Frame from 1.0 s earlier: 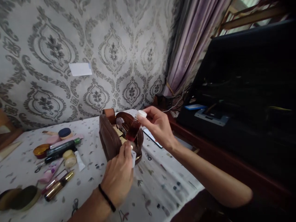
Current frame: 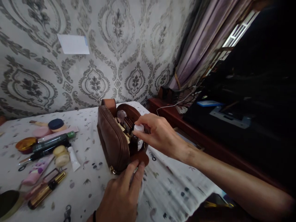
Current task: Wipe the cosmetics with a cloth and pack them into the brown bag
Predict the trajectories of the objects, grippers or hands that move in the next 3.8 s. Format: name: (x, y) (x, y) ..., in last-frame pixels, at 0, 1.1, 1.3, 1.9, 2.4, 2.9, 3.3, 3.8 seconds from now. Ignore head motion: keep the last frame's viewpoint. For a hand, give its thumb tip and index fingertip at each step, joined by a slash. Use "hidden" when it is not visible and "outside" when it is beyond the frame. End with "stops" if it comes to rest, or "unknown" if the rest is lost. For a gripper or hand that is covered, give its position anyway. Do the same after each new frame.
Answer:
white cloth: (141, 188) hidden hidden hidden hidden hidden hidden (136, 194)
left hand: (125, 191)/(143, 163) (123, 197)/(141, 163) (124, 195)/(142, 163) (121, 188)/(141, 164) (120, 192)/(142, 163) (121, 192)/(141, 163) (123, 194)/(141, 163) (122, 198)/(140, 165)
right hand: (135, 130)/(136, 129) (137, 141)/(138, 141) (139, 145)/(135, 144) (150, 151)/(137, 145) (148, 149)/(141, 148) (149, 148)/(142, 147) (148, 147)/(139, 144) (141, 141)/(136, 139)

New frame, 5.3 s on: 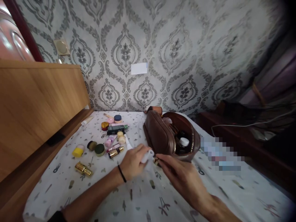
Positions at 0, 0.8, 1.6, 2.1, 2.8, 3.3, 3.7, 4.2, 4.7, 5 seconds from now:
white cloth: (148, 158) (96, 132) (105, 136) (113, 140) (113, 139) (103, 136) (111, 140) (121, 146) (124, 149) (125, 149)
small white tube: (129, 144) (128, 143) (131, 140) (129, 141) (122, 146) (116, 145) (117, 144) (128, 138) stops
left hand: (147, 158)/(153, 153) (99, 129)/(97, 129) (106, 134)/(106, 133) (113, 139)/(114, 135) (117, 136)/(108, 127) (107, 135)/(106, 137) unknown
right hand: (162, 161)/(155, 158) (128, 148)/(129, 145) (133, 144)/(132, 148) (132, 146)/(133, 149) (123, 148)/(124, 154) (124, 147)/(123, 148) (124, 147)/(123, 148) (130, 143)/(130, 145) (130, 148)/(128, 146) (130, 149)/(127, 148)

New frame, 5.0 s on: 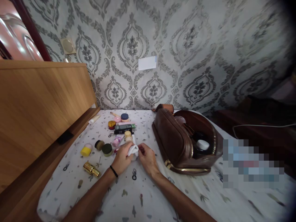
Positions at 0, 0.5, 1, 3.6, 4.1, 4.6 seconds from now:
white cloth: (133, 150) (134, 151) (135, 153) (132, 161) (131, 156) (131, 151)
gold lipstick tube: (92, 170) (92, 170) (92, 170) (153, 153) stops
left hand: (132, 154)/(136, 150) (132, 155)/(137, 152) (133, 155)/(138, 153) (137, 163)/(137, 154) unknown
right hand: (138, 150)/(135, 149) (138, 150)/(135, 149) (138, 153)/(134, 150) (150, 154)/(149, 155) (150, 155)/(147, 154) (150, 153)/(149, 156)

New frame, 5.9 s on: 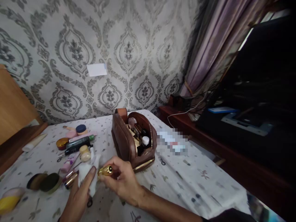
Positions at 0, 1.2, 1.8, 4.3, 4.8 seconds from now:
white cloth: (87, 174) (166, 167) (169, 167) hidden hidden
gold lipstick tube: (105, 171) (152, 124) (149, 127) hidden hidden
left hand: (92, 176)/(95, 167) (156, 158)/(158, 156) (157, 157)/(159, 157) unknown
right hand: (98, 177)/(104, 174) (155, 118)/(153, 123) (147, 124)/(147, 127) (123, 119)/(124, 121) (125, 118)/(126, 121)

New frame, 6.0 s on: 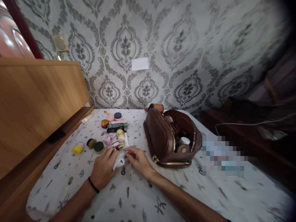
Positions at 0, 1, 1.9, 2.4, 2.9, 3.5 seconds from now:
white cloth: (120, 160) (124, 161) (120, 149) (118, 143) (126, 146) (135, 150)
gold makeup tube with black band: (119, 147) (132, 151) (130, 150) (126, 147) (132, 149) hidden
left hand: (116, 163)/(120, 157) (128, 161)/(127, 151) unknown
right hand: (126, 155)/(121, 152) (133, 146)/(134, 153) (149, 154)/(136, 149) (140, 148)/(138, 150) (134, 152)/(132, 146) (136, 154)/(133, 152)

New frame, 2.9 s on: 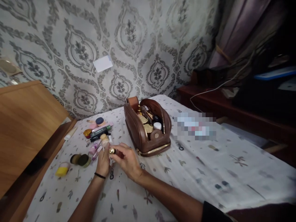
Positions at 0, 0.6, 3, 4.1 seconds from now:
white cloth: (105, 150) (115, 151) (110, 155) (110, 156)
gold makeup tube with black band: (112, 151) hidden (120, 151) (121, 151)
right hand: (111, 155)/(108, 150) (120, 154)/(116, 153) (121, 157)/(122, 153) (122, 156)/(122, 155)

